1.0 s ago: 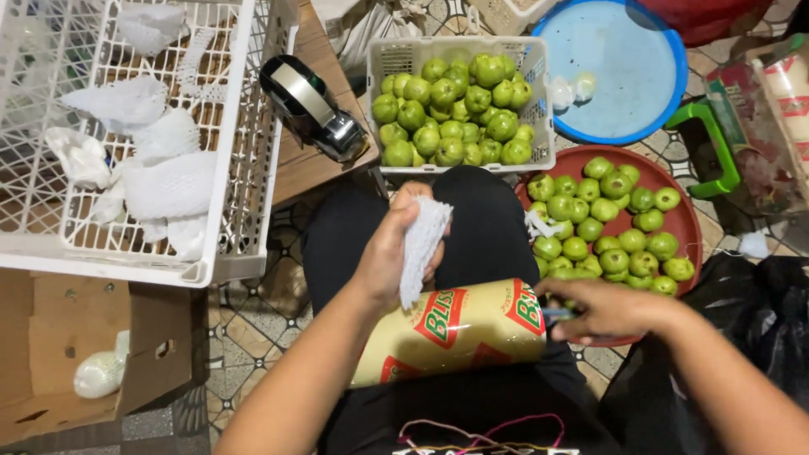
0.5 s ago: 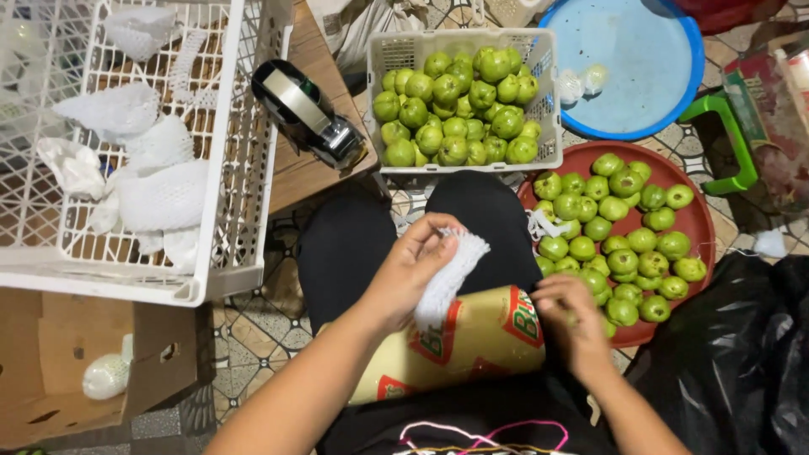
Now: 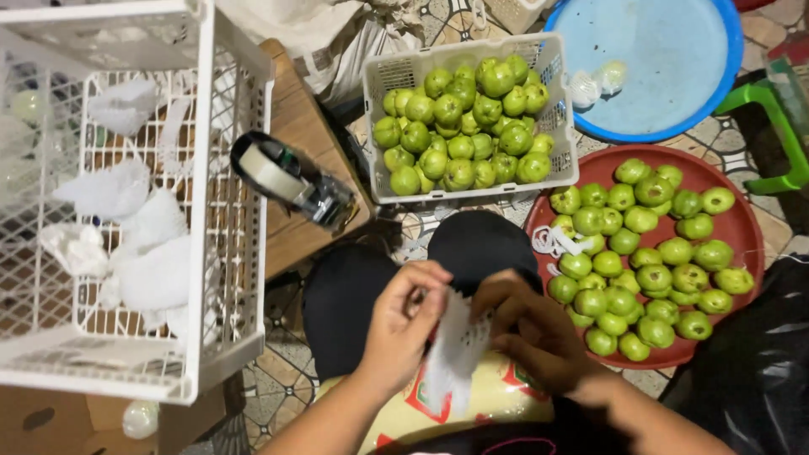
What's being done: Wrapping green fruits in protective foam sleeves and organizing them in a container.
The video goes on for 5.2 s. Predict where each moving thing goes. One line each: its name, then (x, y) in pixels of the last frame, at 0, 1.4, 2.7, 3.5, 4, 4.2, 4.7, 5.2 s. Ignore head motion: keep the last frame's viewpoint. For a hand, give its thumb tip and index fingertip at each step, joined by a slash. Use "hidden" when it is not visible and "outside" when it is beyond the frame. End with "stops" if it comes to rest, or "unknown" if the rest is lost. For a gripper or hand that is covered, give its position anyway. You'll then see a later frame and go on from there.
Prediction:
white foam net sleeve: (455, 351) (446, 250) (411, 245) (434, 313) (424, 261) stops
large green guava: (514, 138) (525, 125) (539, 112) stops
round green guava: (404, 181) (404, 181) (411, 154) (427, 154) stops
light green guava: hidden hidden hidden (491, 143) (480, 132) (480, 132) (457, 137) (483, 128)
left hand: (438, 291)/(442, 294) (452, 237)/(467, 226) (411, 231)/(429, 220) (433, 287)/(450, 274) (415, 252)/(443, 245) (410, 247)/(436, 245) (411, 248)/(439, 243) (418, 245)/(446, 245)
right hand: (494, 342)/(496, 342) (513, 134)/(533, 106) (411, 160)/(404, 129) (476, 149)/(494, 128) (433, 168)/(440, 154) (414, 171)/(433, 150) (458, 129)/(460, 123) (440, 145)/(445, 140)

